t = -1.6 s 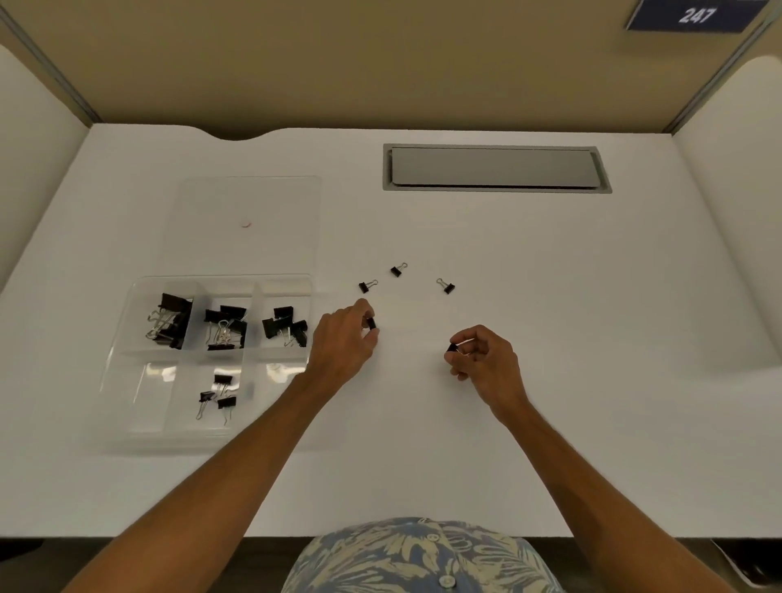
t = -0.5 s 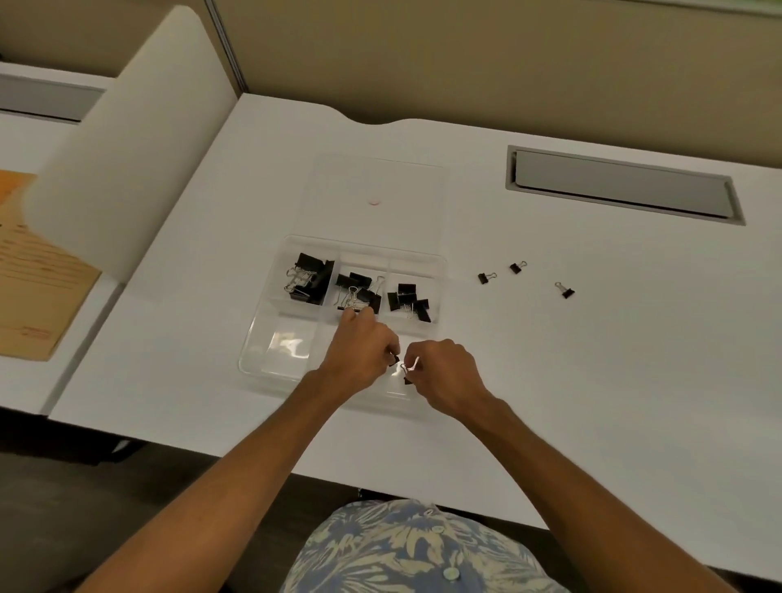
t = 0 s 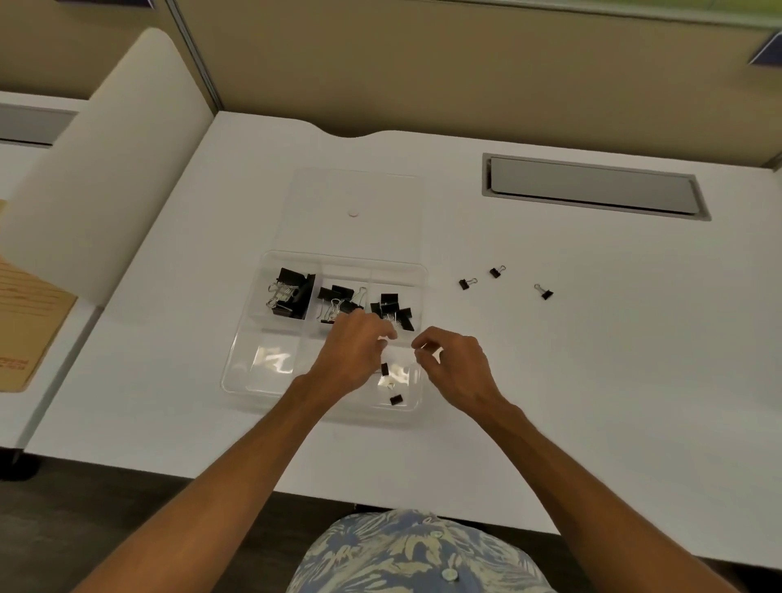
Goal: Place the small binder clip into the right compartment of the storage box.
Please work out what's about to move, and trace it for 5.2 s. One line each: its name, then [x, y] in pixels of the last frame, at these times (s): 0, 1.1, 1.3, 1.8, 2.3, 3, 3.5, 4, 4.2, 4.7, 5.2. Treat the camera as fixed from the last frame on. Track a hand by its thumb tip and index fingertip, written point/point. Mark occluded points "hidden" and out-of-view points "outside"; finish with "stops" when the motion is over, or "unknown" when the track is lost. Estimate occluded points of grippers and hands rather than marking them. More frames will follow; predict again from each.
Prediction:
small black binder clip: [466, 284] [466, 284] [466, 284] [470, 283] [442, 283] [383, 369] hidden hidden hidden hidden hidden
small black binder clip: [545, 293] [547, 291] [547, 293] [542, 305] [498, 305] [395, 367] [390, 376] stops
left hand: [385, 338]/[395, 328] [467, 296]/[469, 266] [470, 293]/[469, 264] [468, 284]/[466, 280] [443, 290]/[446, 278] [383, 369]/[383, 359] [373, 361]/[381, 354] [412, 316]/[417, 309] [443, 307]/[447, 298] [484, 304]/[477, 275] [479, 310]/[474, 285]
right hand: [421, 349]/[417, 346] [543, 294]/[552, 290] [546, 296]/[553, 292] [542, 313]/[551, 305] [504, 314]/[500, 298] [391, 366]/[396, 360] [401, 366]/[391, 355] [461, 321]/[451, 315] [491, 310]/[480, 306] [508, 285]/[498, 268] [505, 281]/[501, 275]

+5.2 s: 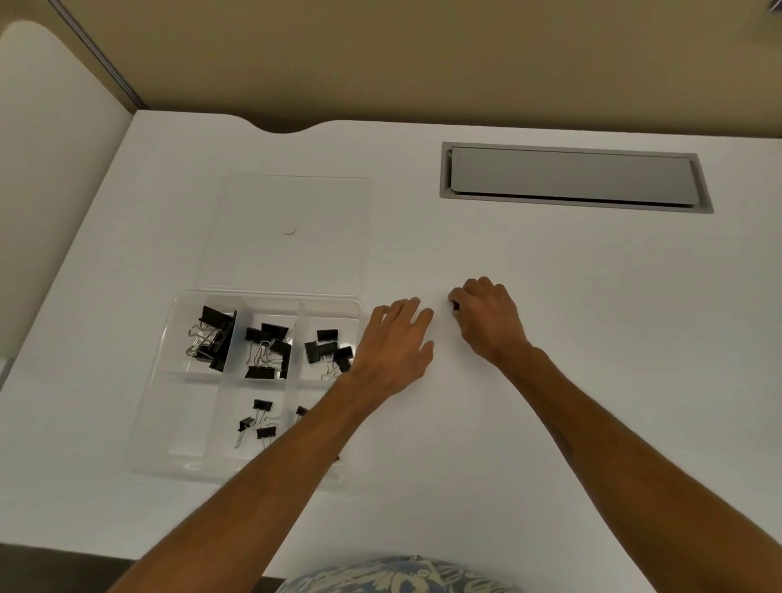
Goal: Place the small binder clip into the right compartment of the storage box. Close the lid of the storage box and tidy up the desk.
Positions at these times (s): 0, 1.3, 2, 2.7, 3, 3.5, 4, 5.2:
small black binder clip: [456, 304] [300, 415] [301, 413] [301, 413] [301, 413] [301, 413] [301, 413] hidden
clear plastic box lid: [290, 230] [290, 230] [290, 230] [290, 230] [290, 230] [284, 227] [262, 184] [252, 347]
left hand: [425, 350]/[422, 319] [237, 406]/[238, 376] [234, 393]/[231, 363] [176, 277]/[169, 256] [191, 266]/[186, 253] [187, 262]/[191, 251] [149, 243]/[151, 236] [102, 337]/[113, 338]
right hand: [461, 307]/[457, 300] [313, 434]/[302, 436] [342, 370]/[331, 368] [360, 271]/[361, 265] [353, 268]/[361, 260] [355, 262]/[353, 254] [349, 239]/[354, 228] [369, 325]/[368, 316]

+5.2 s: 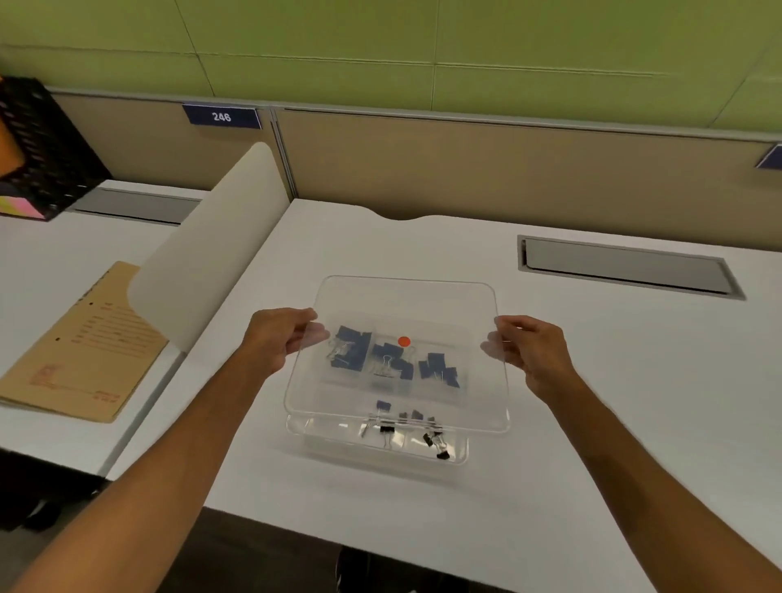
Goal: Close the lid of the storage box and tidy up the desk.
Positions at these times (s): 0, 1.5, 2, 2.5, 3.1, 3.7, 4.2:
clear plastic box lid: [403, 342] [390, 377] stops
left hand: [315, 316]/[315, 321] [316, 344]/[312, 347] [309, 341]/[303, 333] [351, 394]/[338, 352] [357, 360]/[345, 330] [366, 342]/[358, 306] [345, 366]/[332, 329]
right hand: [501, 327]/[497, 324] [465, 382]/[478, 363] [461, 385]/[484, 374] [408, 404]/[438, 371] [411, 369]/[438, 343] [402, 350]/[427, 317] [437, 379]/[464, 348]

